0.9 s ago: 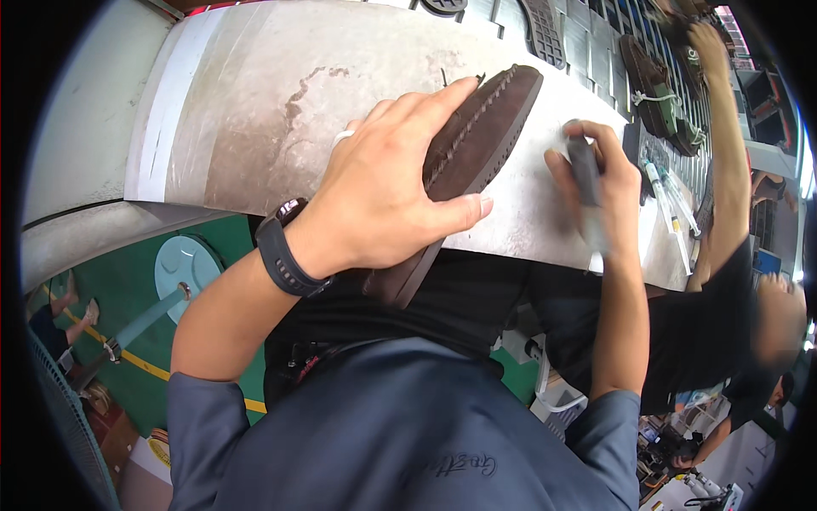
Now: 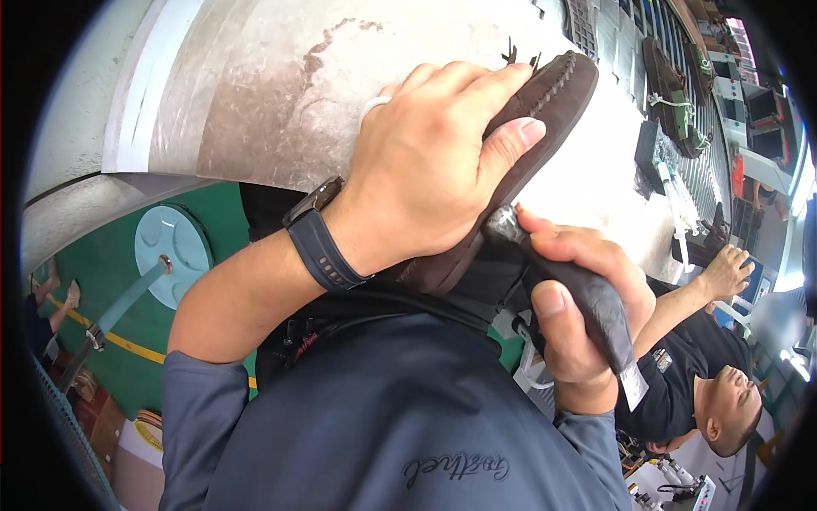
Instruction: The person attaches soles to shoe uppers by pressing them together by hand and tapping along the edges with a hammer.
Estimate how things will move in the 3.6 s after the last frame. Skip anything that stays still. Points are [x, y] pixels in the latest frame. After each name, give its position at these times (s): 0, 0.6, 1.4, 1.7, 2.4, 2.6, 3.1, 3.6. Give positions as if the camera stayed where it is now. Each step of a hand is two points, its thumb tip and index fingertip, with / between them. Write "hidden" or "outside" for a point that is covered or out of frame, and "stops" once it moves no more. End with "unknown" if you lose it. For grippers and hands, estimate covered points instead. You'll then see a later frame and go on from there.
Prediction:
brown suede moccasin shoe: [498, 166] [491, 174] [490, 182] [505, 182] [500, 173] [512, 169] [670, 165] [606, 197]
black cobbler's hammer: [581, 291] [563, 332] [537, 356] [590, 321] [624, 232] [671, 194] [736, 267] [726, 369]
left hand: [525, 123]/[518, 69] [525, 112]/[508, 61] [528, 182]/[521, 92] [527, 178]/[539, 100] [548, 185]/[534, 75] [545, 184]/[548, 69] [620, 215]/[741, 133] [594, 244]/[693, 213]
right hand: [526, 275]/[546, 235] [507, 294]/[522, 260] [481, 323]/[494, 290] [549, 291]/[567, 260] [607, 201]/[611, 180] [689, 170]/[668, 145] [760, 293]/[750, 216] [718, 398]/[721, 307]

